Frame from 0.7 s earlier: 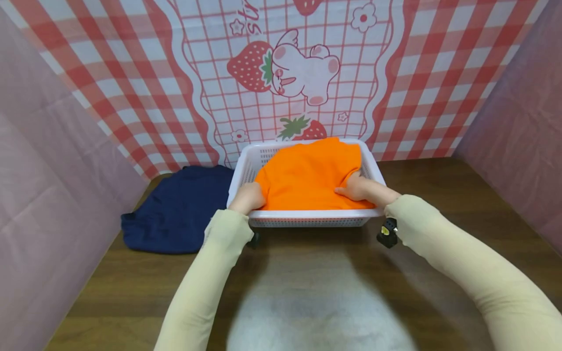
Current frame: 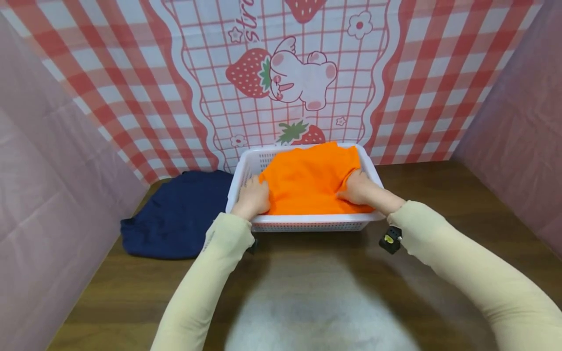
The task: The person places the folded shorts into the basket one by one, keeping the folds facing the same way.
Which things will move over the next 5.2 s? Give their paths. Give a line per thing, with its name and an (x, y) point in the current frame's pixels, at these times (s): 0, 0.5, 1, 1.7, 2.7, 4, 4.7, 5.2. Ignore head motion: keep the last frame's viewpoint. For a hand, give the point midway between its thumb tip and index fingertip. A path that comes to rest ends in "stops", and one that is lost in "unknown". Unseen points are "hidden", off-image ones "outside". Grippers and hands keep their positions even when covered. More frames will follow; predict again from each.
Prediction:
left hand: (273, 192) (284, 198) (285, 200) (284, 203) (280, 215) (271, 194) (246, 185) (215, 179)
right hand: (351, 182) (335, 178) (336, 180) (344, 184) (361, 207) (324, 189) (312, 196) (296, 206)

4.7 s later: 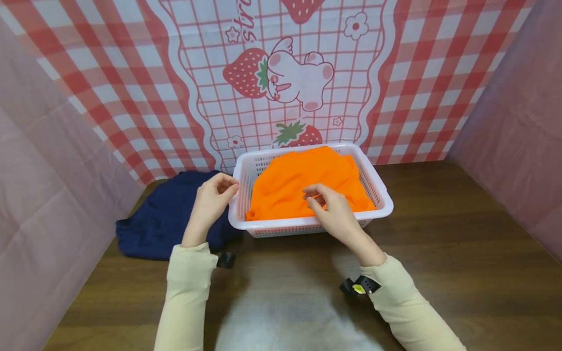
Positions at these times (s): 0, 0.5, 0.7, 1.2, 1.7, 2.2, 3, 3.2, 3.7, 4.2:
left hand: (243, 184) (212, 179) (204, 181) (176, 190) (158, 209) (149, 224) (148, 231) (148, 231) (149, 236) (148, 237)
right hand: (310, 195) (294, 205) (285, 214) (265, 239) (245, 254) (231, 248) (224, 243) (227, 241) stops

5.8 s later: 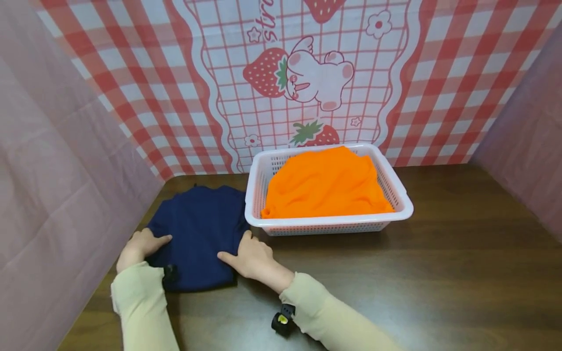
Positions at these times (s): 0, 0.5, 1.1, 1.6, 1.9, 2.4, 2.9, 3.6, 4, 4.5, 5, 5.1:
navy folded drawstring shorts: (198, 235) (199, 235) (200, 235) (198, 235) (197, 235) (194, 235) (189, 232) (196, 221) (206, 211) (231, 178) (259, 144) (267, 138)
right hand: (241, 245) (245, 247) (243, 247) (239, 247) (237, 250) (224, 238) (222, 232) (238, 210) (248, 198) (275, 169) (306, 137) (312, 132)

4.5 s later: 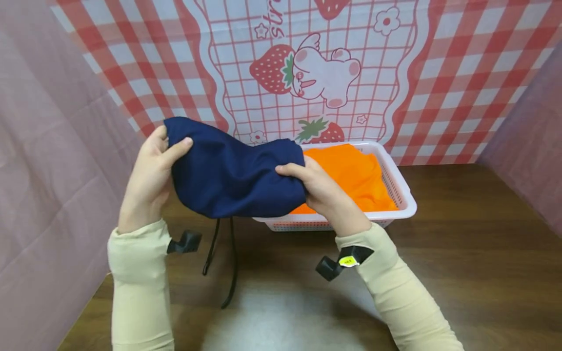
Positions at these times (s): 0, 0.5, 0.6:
navy folded drawstring shorts: (236, 174) (265, 141) (274, 135)
left hand: (197, 134) (225, 97) (230, 94)
right hand: (280, 165) (311, 134) (317, 130)

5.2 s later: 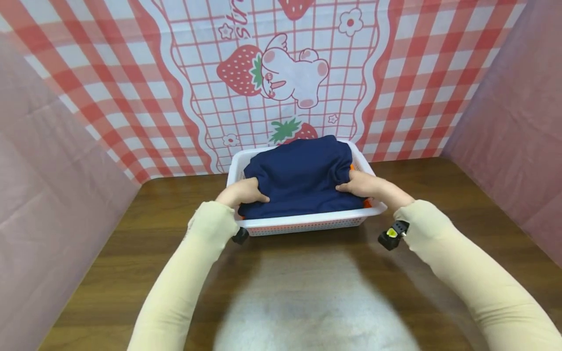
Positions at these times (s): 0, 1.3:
left hand: (269, 191) (280, 195)
right hand: (342, 186) (337, 173)

